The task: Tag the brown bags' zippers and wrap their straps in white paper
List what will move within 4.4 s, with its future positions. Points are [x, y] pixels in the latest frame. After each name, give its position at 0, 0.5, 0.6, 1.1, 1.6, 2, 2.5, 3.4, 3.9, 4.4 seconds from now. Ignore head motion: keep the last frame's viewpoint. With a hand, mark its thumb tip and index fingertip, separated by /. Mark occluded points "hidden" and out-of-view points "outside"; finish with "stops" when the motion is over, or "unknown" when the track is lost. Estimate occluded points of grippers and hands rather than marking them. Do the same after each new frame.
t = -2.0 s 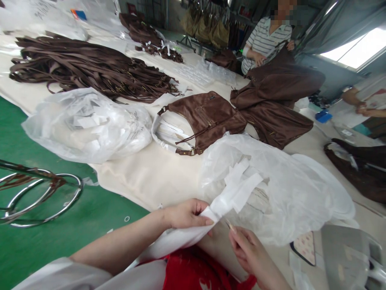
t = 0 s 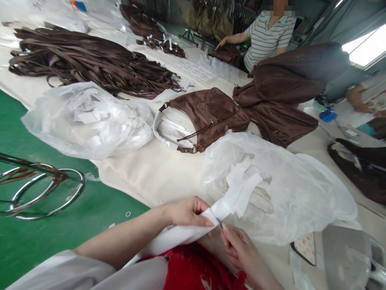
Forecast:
bunch of long white paper strips: [191, 231] [189, 233] [188, 234] [181, 237] [187, 234] [198, 248] [239, 247] [215, 195] [219, 216] [219, 208]
pink thread snips with red ribbon: [222, 226] [220, 226] [219, 225] [236, 210] [235, 223] [243, 230] [314, 250] [253, 192] [262, 214] [269, 202]
left hand: [213, 227]/[214, 234] [215, 231]/[216, 236] [214, 231]/[215, 236] [215, 233]/[213, 236] [218, 229]/[217, 227] [228, 247]/[230, 227] [235, 261]/[226, 254] [219, 208]/[207, 209] [238, 222]/[230, 218] [231, 214]/[224, 214]
right hand: [224, 224]/[227, 246] [219, 218]/[223, 239] [217, 217]/[224, 238] [237, 201]/[237, 221] [223, 222]/[232, 236] [229, 229]/[233, 235] [291, 235]/[298, 254] [256, 198]/[252, 199] [248, 209]/[254, 221] [251, 197]/[264, 211]

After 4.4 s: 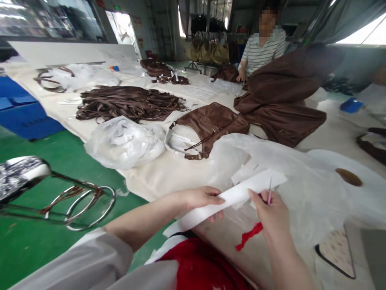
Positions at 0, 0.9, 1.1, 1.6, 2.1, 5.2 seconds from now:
bunch of long white paper strips: [220, 202] [222, 214] [222, 216] [222, 217] [226, 212] [212, 220]
pink thread snips with red ribbon: [270, 194] [262, 217] [256, 216] [255, 213] [258, 214] [234, 223]
left hand: [228, 204]/[225, 207] [228, 215]/[225, 214] [228, 216]/[226, 209] [227, 217]/[229, 201] [228, 213]/[233, 204] [229, 211]/[225, 212]
right hand: [251, 190]/[266, 205] [248, 213]/[250, 220] [242, 214]/[246, 223] [239, 210]/[240, 214] [241, 209]/[245, 216] [233, 216]/[237, 238]

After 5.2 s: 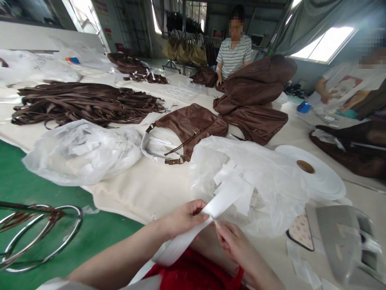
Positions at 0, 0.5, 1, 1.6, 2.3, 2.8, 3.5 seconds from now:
bunch of long white paper strips: [196, 228] [196, 229] [195, 229] [193, 233] [191, 237] [178, 244] [188, 231]
pink thread snips with red ribbon: [218, 226] [217, 224] [217, 223] [215, 221] [214, 220] [231, 210] [220, 227]
left hand: [212, 216]/[209, 216] [212, 217]/[210, 217] [212, 221]/[212, 218] [209, 225]/[215, 222] [210, 226]/[215, 224] [210, 223]/[213, 216] [209, 217]/[206, 209]
right hand: [216, 220]/[222, 240] [217, 219]/[222, 240] [217, 220]/[222, 240] [216, 216]/[220, 237] [213, 214]/[220, 235] [229, 208]/[229, 229] [221, 221]/[223, 244]

